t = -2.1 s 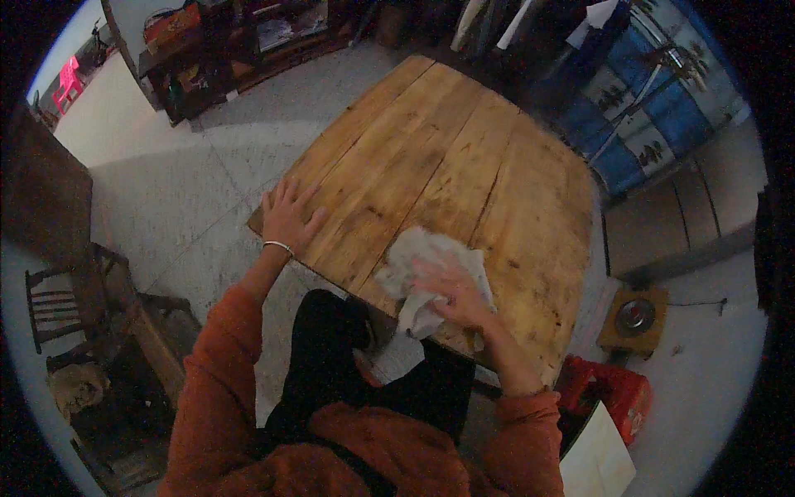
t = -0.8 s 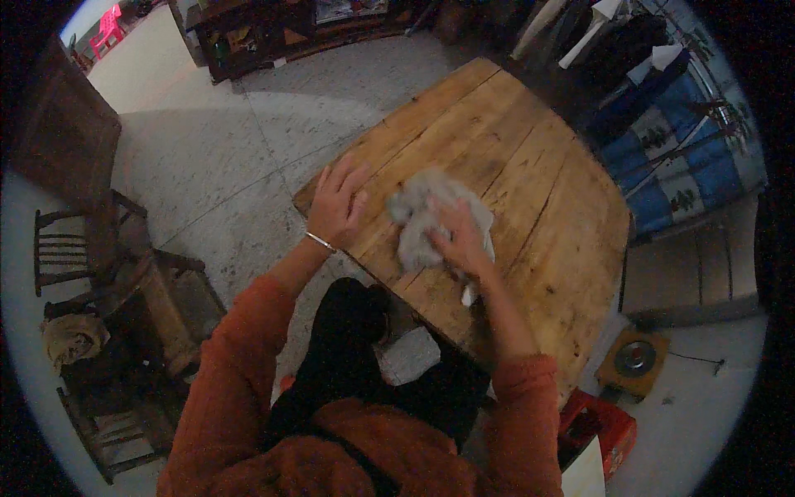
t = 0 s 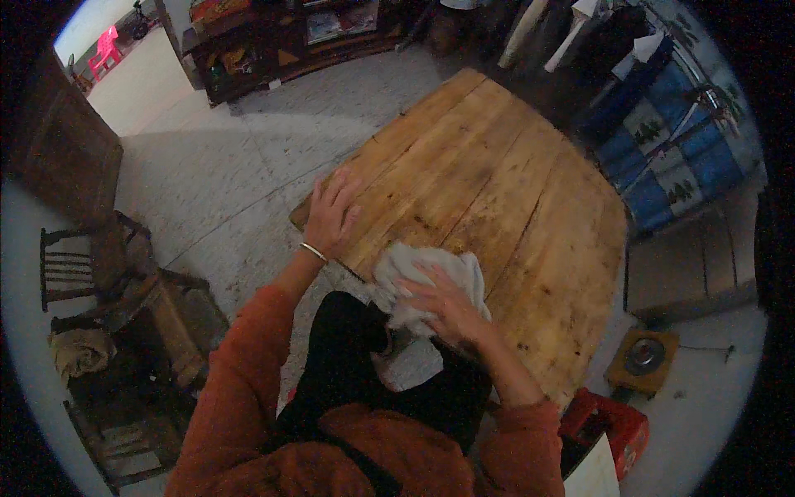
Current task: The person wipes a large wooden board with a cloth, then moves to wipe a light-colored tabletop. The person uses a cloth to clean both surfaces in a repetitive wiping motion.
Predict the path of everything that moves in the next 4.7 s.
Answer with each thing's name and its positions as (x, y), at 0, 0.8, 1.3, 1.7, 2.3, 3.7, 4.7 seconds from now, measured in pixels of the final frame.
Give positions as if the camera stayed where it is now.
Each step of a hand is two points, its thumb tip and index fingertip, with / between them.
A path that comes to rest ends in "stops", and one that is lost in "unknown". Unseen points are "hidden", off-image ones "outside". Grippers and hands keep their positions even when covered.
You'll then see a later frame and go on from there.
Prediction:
light gray cleaning cloth: (429, 286) (486, 314) (521, 303) (561, 324) (566, 361) (532, 327) (482, 254)
left hand: (356, 206)/(354, 180) (361, 210)/(362, 187) (361, 210)/(364, 186) (360, 209)/(362, 184) (350, 204)/(353, 181) (402, 218)/(399, 190) (492, 262)/(508, 238)
right hand: (424, 319)/(403, 299) (472, 333)/(466, 309) (502, 311)/(506, 286) (549, 316)/(558, 297) (556, 354)/(571, 336) (519, 303)/(534, 284) (557, 324)/(570, 313)

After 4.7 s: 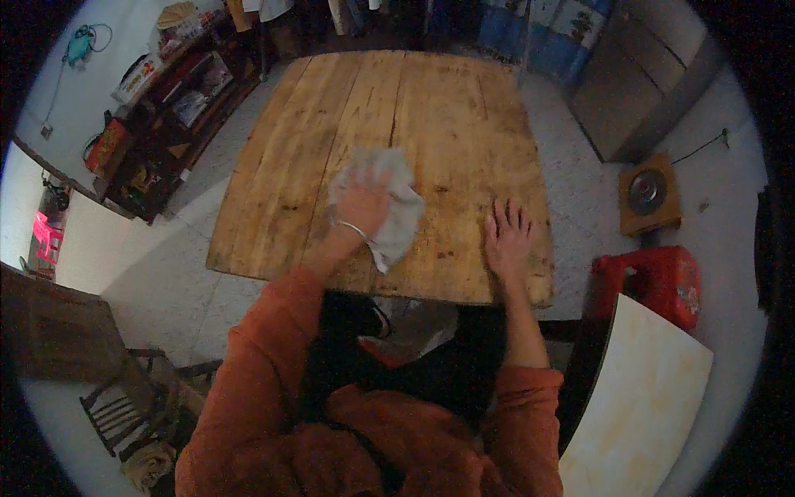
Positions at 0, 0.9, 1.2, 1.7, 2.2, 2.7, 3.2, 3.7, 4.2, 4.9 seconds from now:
light gray cleaning cloth: (376, 203) (356, 218) (278, 212) (264, 237) (264, 250) (296, 233) (268, 182) (275, 206) (306, 231) (312, 225)
left hand: (390, 203)/(390, 175) (372, 227)/(382, 202) (302, 209)/(298, 187) (277, 233)/(276, 210) (276, 257)/(276, 234) (314, 243)/(321, 220) (290, 187)/(287, 170) (294, 202)/(299, 179) (321, 242)/(331, 220) (332, 231)/(343, 209)

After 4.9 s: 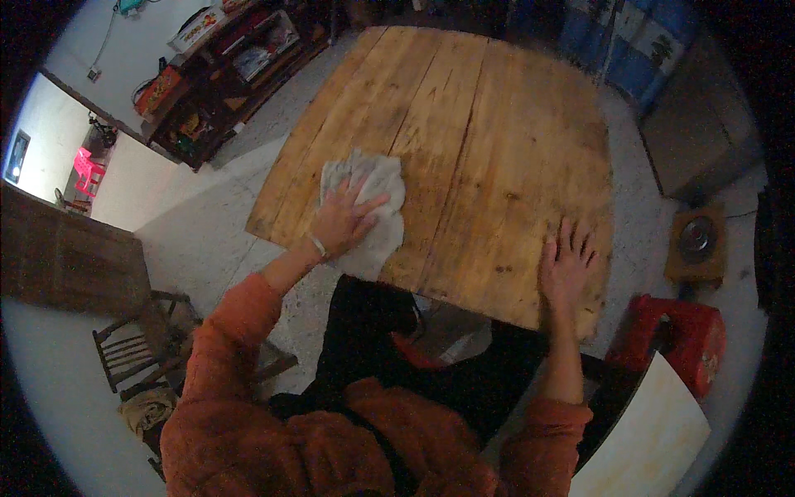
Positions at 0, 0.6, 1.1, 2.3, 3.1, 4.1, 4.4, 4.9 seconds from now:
light gray cleaning cloth: (361, 211) (396, 229) (460, 220) (486, 209) (486, 228) (538, 216) (548, 267) (540, 270)
left hand: (381, 220)/(396, 200) (398, 246)/(418, 231) (466, 238)/(488, 228) (492, 236)/(513, 229) (490, 256)/(514, 248) (544, 241)/(564, 236) (544, 296)/(569, 291) (438, 309)/(469, 260)
right hand: (551, 239)/(569, 220) (550, 239)/(566, 217) (549, 235)/(566, 215) (552, 240)/(570, 220) (558, 242)/(574, 223) (615, 261)/(619, 249) (615, 264)/(616, 252) (572, 266)/(594, 244)

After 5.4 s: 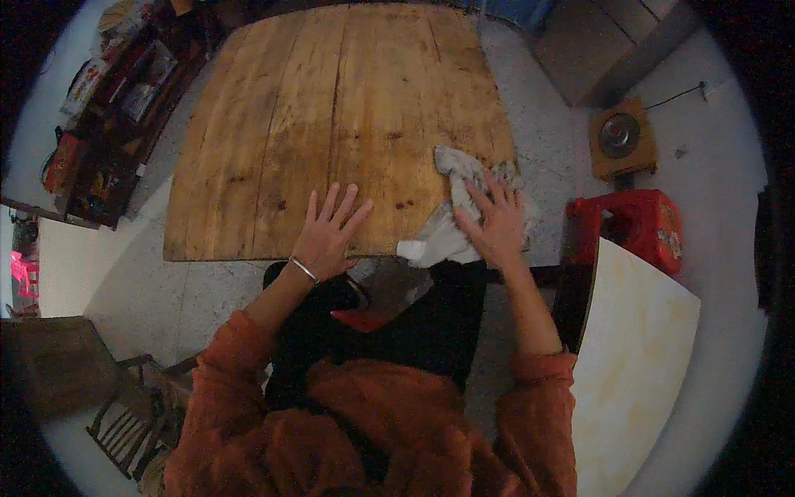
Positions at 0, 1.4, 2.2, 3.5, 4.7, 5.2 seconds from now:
light gray cleaning cloth: (476, 211) (483, 156) (458, 147) (461, 130) (499, 211) (423, 160)
right hand: (457, 208)/(470, 179) (467, 150)/(481, 133) (433, 153)/(442, 131) (429, 133)/(444, 111) (485, 204)/(494, 179) (402, 171)/(405, 146)

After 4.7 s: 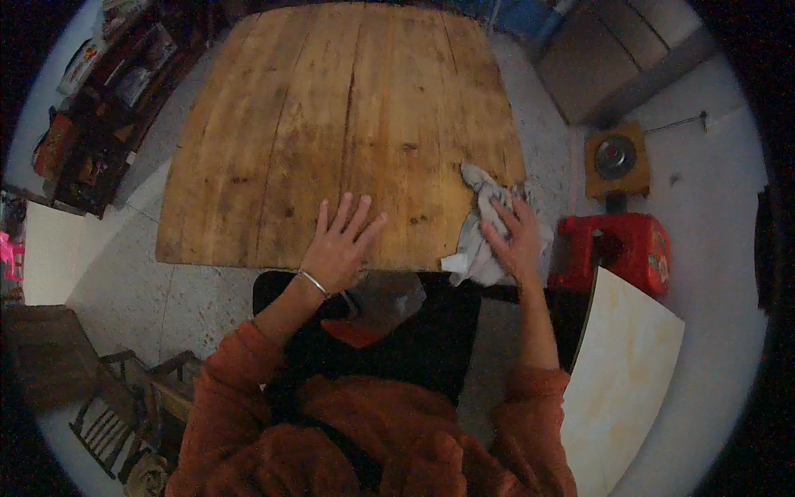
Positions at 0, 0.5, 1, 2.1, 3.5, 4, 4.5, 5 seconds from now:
light gray cleaning cloth: (497, 232) (425, 176) (453, 136) (419, 142) (246, 207) (228, 215) (266, 201) (196, 184)
left hand: (360, 268)/(381, 216) (361, 263)/(384, 215) (373, 265)/(392, 215) (424, 176)/(422, 143) (261, 217)/(247, 203) (238, 218)/(222, 213) (292, 208)/(274, 199) (209, 165)/(194, 167)
right hand: (484, 225)/(494, 200) (403, 187)/(408, 161) (424, 132)/(440, 118) (513, 198)/(531, 179) (507, 207)/(524, 190) stops

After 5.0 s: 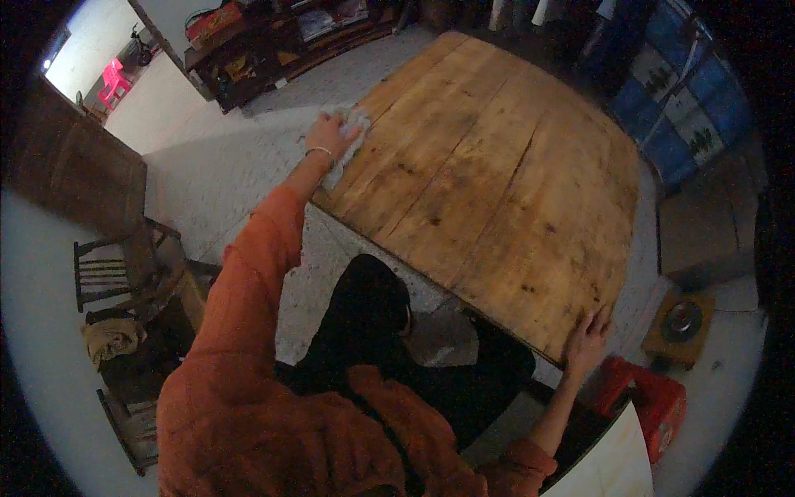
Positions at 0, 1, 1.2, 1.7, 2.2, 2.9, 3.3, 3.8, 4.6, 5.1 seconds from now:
light gray cleaning cloth: (339, 139) (437, 219) (437, 219) (437, 219) (435, 219) (461, 239) (513, 181) (563, 210) (549, 198) (605, 265)
left hand: (364, 130)/(347, 124) (410, 201)/(413, 168) (349, 161)/(328, 131) (334, 159)/(330, 166) (341, 152)/(333, 132) (342, 151)/(333, 133) (346, 151)/(335, 131) (343, 152)/(332, 130) (343, 153)/(332, 132) (336, 156)/(326, 135)
right hand: (589, 313)/(609, 304) (590, 314)/(609, 305) (593, 313)/(609, 306) (588, 306)/(604, 297) (412, 217)/(431, 188) (438, 241)/(449, 209) (484, 170)/(510, 157) (543, 202)/(564, 190) (532, 199)/(552, 188) (588, 261)/(606, 247)

